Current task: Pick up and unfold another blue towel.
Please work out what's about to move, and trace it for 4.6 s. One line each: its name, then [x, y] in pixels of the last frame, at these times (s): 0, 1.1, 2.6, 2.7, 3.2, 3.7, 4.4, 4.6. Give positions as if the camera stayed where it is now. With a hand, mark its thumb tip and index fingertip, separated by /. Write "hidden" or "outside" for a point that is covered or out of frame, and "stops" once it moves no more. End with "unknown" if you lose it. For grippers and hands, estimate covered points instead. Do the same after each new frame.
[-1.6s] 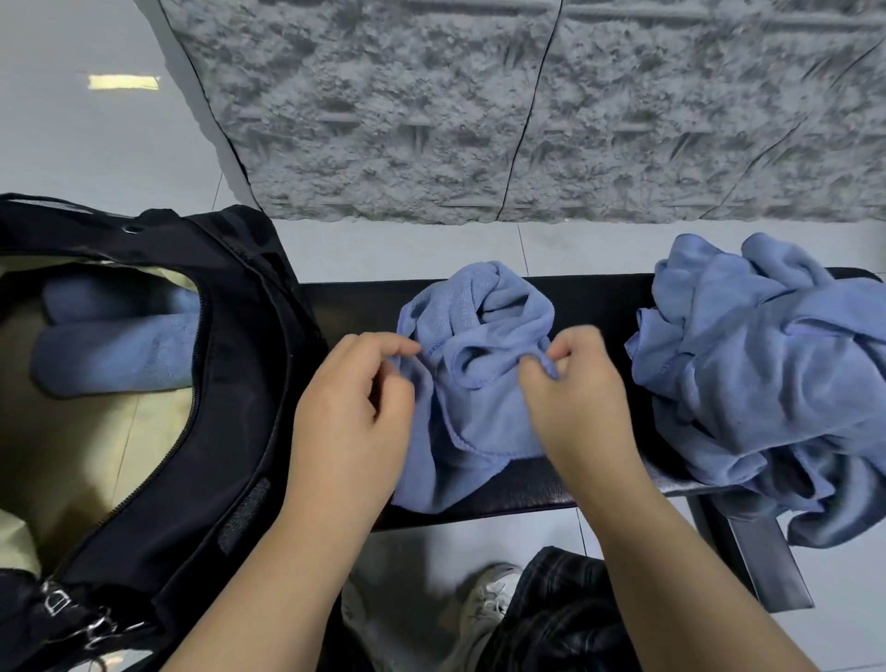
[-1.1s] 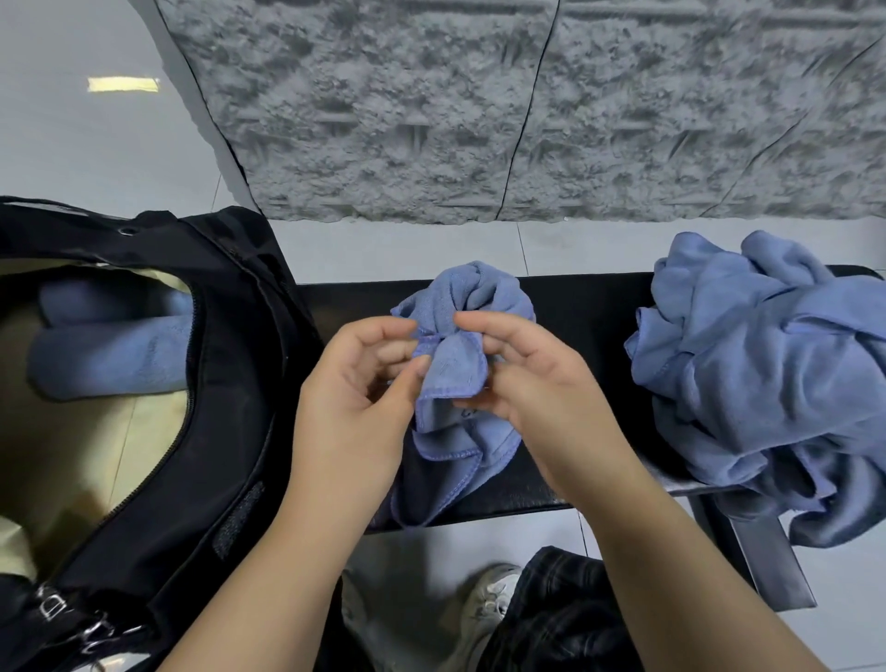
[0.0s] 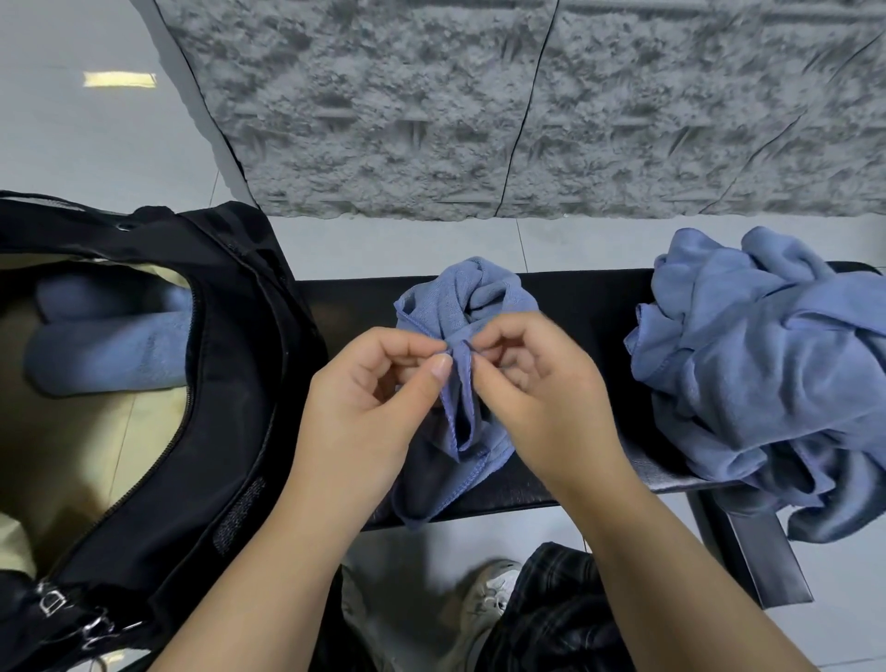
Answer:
blue microfiber towel: [462, 381] [584, 493] hidden hidden hidden hidden hidden hidden
left hand: [458, 359]/[455, 356] [469, 469]/[437, 481] unknown
right hand: [452, 361]/[464, 354] [667, 338]/[669, 381] unknown

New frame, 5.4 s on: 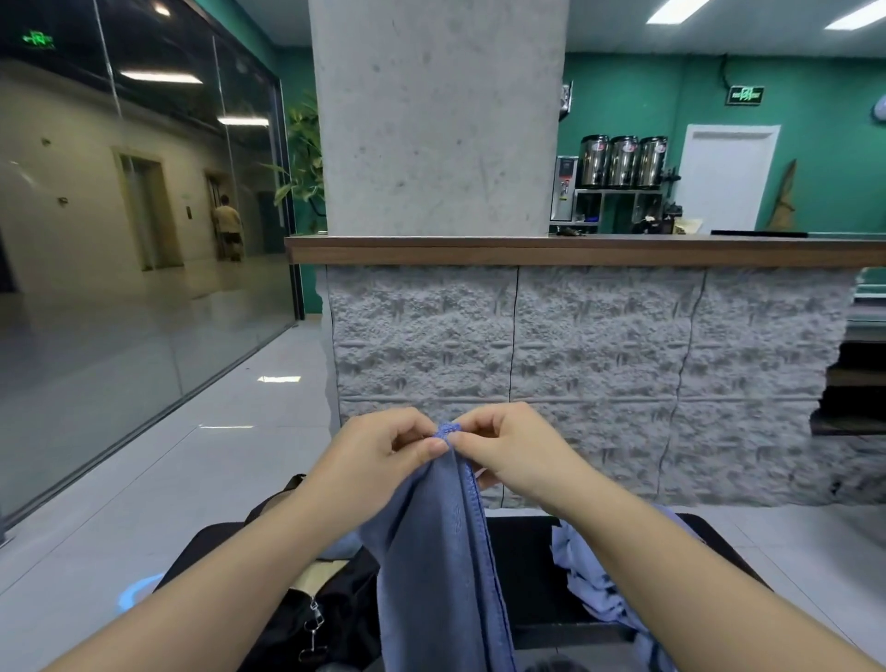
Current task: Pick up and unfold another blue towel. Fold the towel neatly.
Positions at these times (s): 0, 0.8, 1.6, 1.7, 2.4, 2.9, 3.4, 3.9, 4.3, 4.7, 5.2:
blue microfiber towel: [440, 561] [489, 544] [480, 536] [482, 545] [476, 549] [479, 551] [473, 561] [467, 579] [466, 563] stops
left hand: [447, 439]/[445, 448] [451, 492]/[400, 494] [419, 479]/[399, 502] [417, 496]/[395, 518] [398, 530]/[396, 525] [410, 511]/[414, 516] [424, 515]/[419, 532] [433, 536]/[423, 529] [428, 492]/[421, 501] [429, 496]/[426, 485] [453, 594]/[436, 558]
right hand: [443, 436]/[434, 446] [499, 424]/[497, 423] [508, 473]/[504, 471] [505, 478]/[500, 479] [487, 488]/[482, 487] [503, 480]/[499, 480] [513, 500]/[511, 501] [511, 524]/[510, 528] [499, 489]/[496, 490] [493, 497]/[497, 492] [500, 602]/[501, 578]

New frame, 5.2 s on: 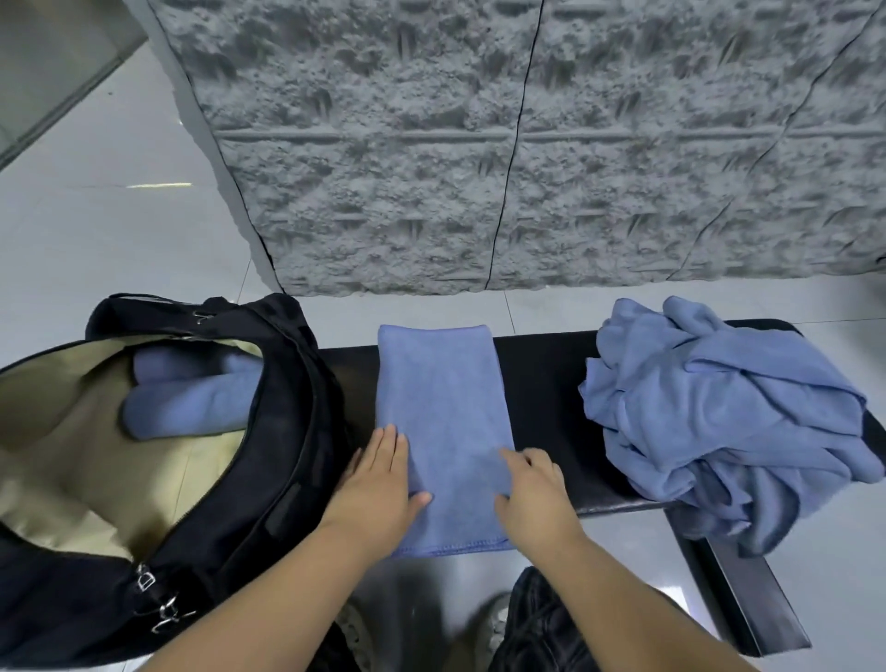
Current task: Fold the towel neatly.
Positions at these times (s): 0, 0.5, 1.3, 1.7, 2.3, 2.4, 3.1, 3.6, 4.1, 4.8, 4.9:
blue microfiber towel: [443, 436] [444, 443] [445, 433] [443, 430] [444, 422] [444, 421] [438, 439] [438, 430] [440, 454] [441, 440] [443, 438]
left hand: [426, 480]/[398, 421] [380, 604]/[406, 542] [404, 545]/[411, 524] [372, 541]/[400, 508] [368, 566]/[407, 513] [367, 568]/[406, 514] [389, 546]/[425, 511] [400, 533]/[420, 498] [418, 492]/[423, 483] [404, 505]/[421, 484] [412, 487]/[430, 461]
right hand: [503, 487]/[503, 444] [518, 511]/[537, 500] [509, 501]/[509, 499] [515, 484]/[519, 481] [503, 516]/[484, 480] [504, 499]/[483, 470] [496, 485]/[484, 480] [468, 497]/[464, 467] [468, 499]/[472, 490] [459, 485]/[463, 469] [460, 493]/[461, 454]

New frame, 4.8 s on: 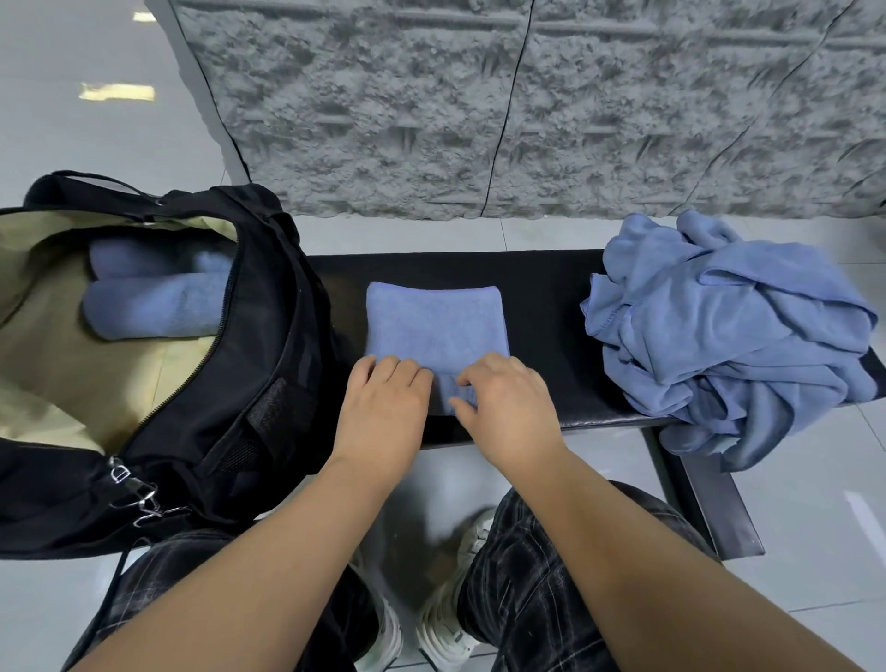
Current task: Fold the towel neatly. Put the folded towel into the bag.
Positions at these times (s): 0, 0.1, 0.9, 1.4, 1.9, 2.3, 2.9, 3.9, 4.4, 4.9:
blue microfiber towel: [436, 349] [437, 347] [436, 319] [448, 310] [422, 283] [407, 300] [221, 199] [115, 322] [168, 347] [151, 341]
left hand: [396, 413]/[414, 393] [404, 395]/[423, 371] [410, 349]/[428, 330] [416, 302]/[419, 295] [411, 342]/[379, 299] [421, 307]/[416, 295] [290, 217]/[286, 194] [84, 345]/[23, 300] [156, 365]/[152, 325] [164, 388]/[142, 313]
right hand: [454, 394]/[458, 378] [454, 401]/[457, 364] [477, 358]/[462, 344] [460, 411]/[465, 343] [424, 310]/[450, 263] [427, 332]/[437, 311] [284, 284]/[270, 190] [194, 344]/[156, 288] [200, 356]/[182, 322] [211, 350]/[198, 330]

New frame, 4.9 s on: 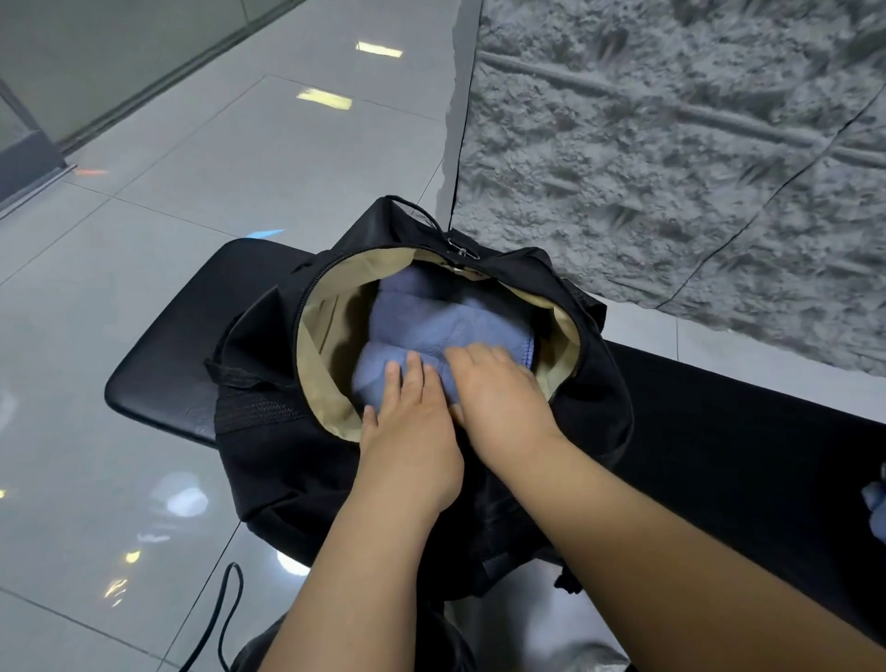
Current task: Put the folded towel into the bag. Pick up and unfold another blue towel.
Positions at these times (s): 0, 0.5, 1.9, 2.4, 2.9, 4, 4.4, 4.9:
blue microfiber towel: [432, 380] [448, 386] [487, 394] stops
blue microfiber towel: hidden hidden outside outside outside outside outside [758, 515]
left hand: [422, 427]/[420, 344] [418, 416]/[425, 341] [786, 534]/[789, 465] [810, 490]/[859, 415] [827, 483]/[803, 468] [782, 471]/[769, 457] [782, 481]/[796, 446] [692, 369]/[715, 376]
right hand: [458, 397]/[455, 374] [478, 408]/[468, 351] outside [851, 462]/[878, 446] [769, 453]/[783, 458] [766, 444]/[783, 446] [747, 450]/[767, 445] [738, 480]/[744, 488]

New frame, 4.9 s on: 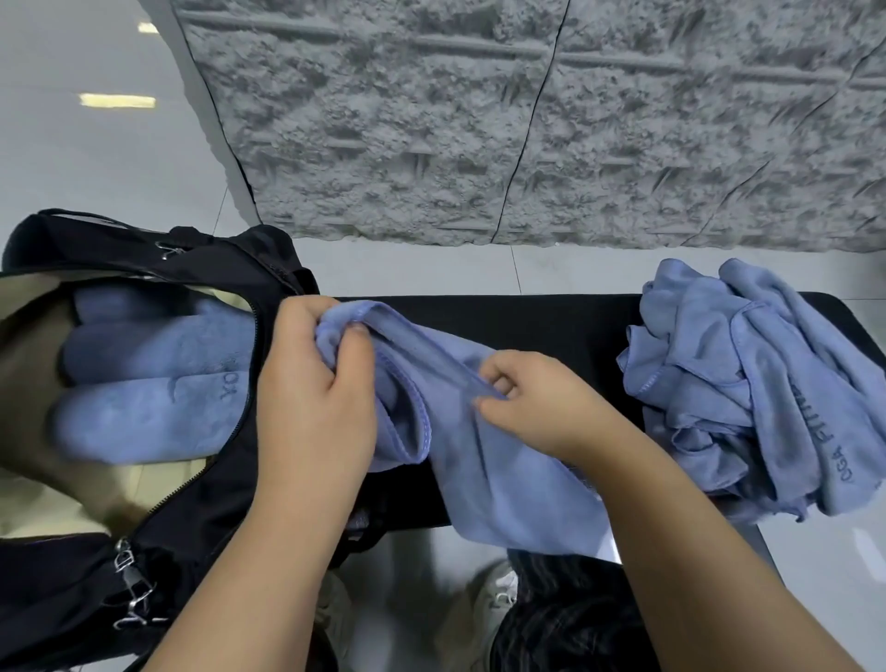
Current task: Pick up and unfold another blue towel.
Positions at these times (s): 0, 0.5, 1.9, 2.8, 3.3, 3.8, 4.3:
blue microfiber towel: [471, 430] [488, 461] [492, 388] [472, 426] [469, 429] [486, 430] [522, 410]
left hand: [350, 319]/[362, 320] [428, 368]/[449, 348] [412, 319]/[434, 299] [417, 347]/[421, 358] [430, 348]/[419, 358] [442, 360]/[445, 352] [447, 423]/[414, 452]
right hand: [480, 397]/[486, 402] [418, 378]/[431, 371] [487, 322]/[483, 324] [438, 347]/[420, 347] [427, 352]/[404, 359] [459, 356]/[446, 371] [577, 303]/[593, 318]

